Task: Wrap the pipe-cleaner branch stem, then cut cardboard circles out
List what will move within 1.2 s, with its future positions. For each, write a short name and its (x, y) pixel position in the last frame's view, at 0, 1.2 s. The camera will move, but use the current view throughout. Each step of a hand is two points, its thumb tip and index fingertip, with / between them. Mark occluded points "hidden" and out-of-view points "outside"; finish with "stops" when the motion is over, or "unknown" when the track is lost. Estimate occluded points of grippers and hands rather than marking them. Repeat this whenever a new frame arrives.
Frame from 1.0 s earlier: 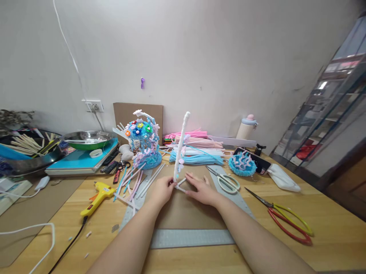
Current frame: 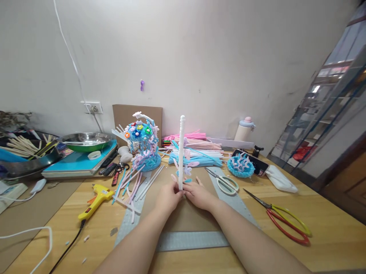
white pipe-cleaner branch with flowers: (181, 155) (174, 163)
right hand: (186, 192)/(176, 185) (185, 190)/(183, 194)

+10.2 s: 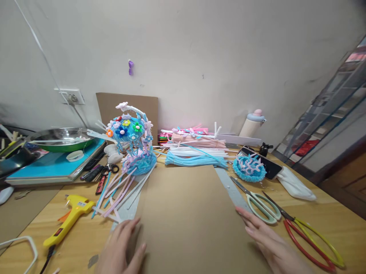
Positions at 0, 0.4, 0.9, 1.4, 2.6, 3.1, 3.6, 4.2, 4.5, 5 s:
brown cardboard sheet: (186, 225) (185, 224) (188, 221) (203, 226) (198, 189) (210, 210) (221, 245) (204, 229) (202, 226) (201, 223)
loose pastel pipe cleaners: (121, 192) (118, 193) (113, 190) (113, 190) (113, 190) (113, 190) (113, 190) (112, 192) (108, 194) (113, 189)
left hand: (143, 240)/(143, 219) (161, 199)/(157, 184) (151, 208)/(145, 193) (153, 209)/(149, 198) (140, 194)/(136, 174) (162, 239)/(151, 203) (162, 270)/(158, 230) (137, 188)/(136, 188) (137, 183)/(137, 181) (143, 178)/(143, 178)
right hand: (247, 223)/(237, 208) (245, 219)/(236, 205) (246, 214)/(233, 203) (263, 225)/(253, 212) (257, 194)/(252, 177) (256, 217)/(257, 196) unknown

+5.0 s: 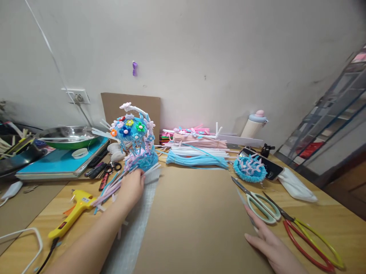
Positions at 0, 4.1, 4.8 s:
brown cardboard sheet: (200, 221) (295, 208) (202, 224)
left hand: (144, 176)/(144, 176) (176, 204)/(172, 191) (161, 257)/(156, 213)
right hand: (245, 227)/(243, 207) (313, 211)/(305, 198) (232, 198)/(230, 182)

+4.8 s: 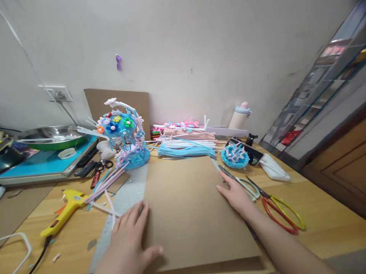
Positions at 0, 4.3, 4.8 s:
brown cardboard sheet: (192, 209) (191, 201) (191, 201)

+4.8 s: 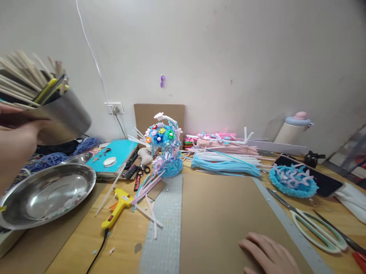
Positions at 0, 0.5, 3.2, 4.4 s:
metal cup of sticks and tools: hidden (210, 196) (233, 214) (233, 214)

